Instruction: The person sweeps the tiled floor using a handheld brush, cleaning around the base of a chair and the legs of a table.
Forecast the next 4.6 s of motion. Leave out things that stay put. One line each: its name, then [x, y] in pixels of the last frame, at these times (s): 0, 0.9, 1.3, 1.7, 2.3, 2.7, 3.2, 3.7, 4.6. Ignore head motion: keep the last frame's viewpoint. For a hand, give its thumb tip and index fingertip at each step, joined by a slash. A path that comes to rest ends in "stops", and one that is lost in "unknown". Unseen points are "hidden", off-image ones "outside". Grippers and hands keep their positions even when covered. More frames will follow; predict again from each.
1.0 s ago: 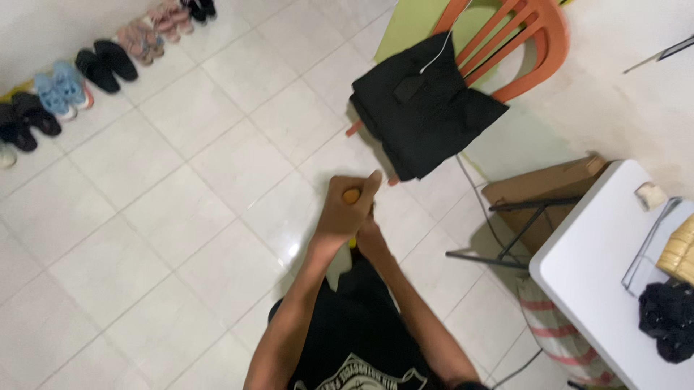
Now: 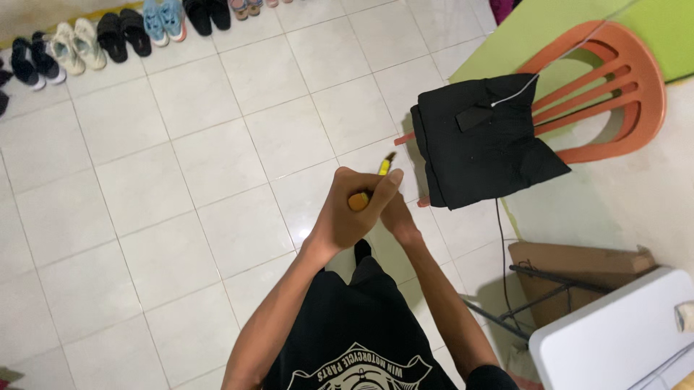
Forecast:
yellow-handled broom: [375, 184] [401, 176] [403, 181] [396, 181] [326, 170] [289, 145] [298, 142] [293, 111] [290, 149]
left hand: [400, 176]/[383, 218] [366, 166]/[377, 198] [370, 172]/[381, 202] [400, 149]/[400, 187] [344, 98]/[316, 141] [256, 73]/[240, 119] [298, 77]/[271, 117] [295, 62]/[277, 110] [263, 89]/[252, 130]
right hand: [370, 190]/[370, 189] [406, 186]/[396, 178] [402, 185]/[395, 179] [386, 184]/[384, 188] [321, 176]/[323, 176] [316, 168]/[313, 158] [305, 159]/[303, 150] [294, 144]/[296, 137] [307, 165]/[302, 158]

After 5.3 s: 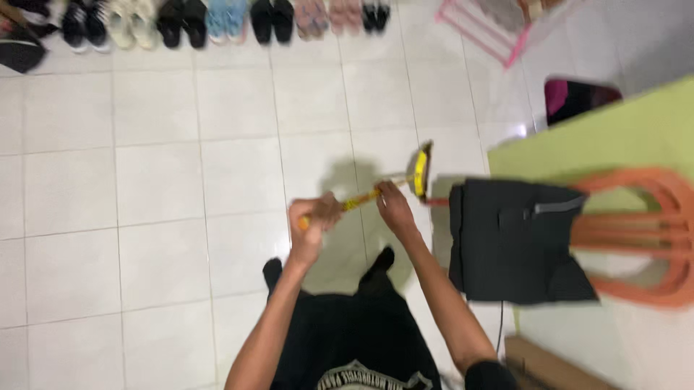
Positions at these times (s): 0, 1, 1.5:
yellow-handled broom: [371, 196] [375, 193] [350, 191]
left hand: [325, 196]/[318, 227] [387, 166]/[366, 200] [395, 182]/[373, 197]
right hand: [379, 195]/[377, 186] [367, 200]/[362, 192] [332, 192]/[328, 191]

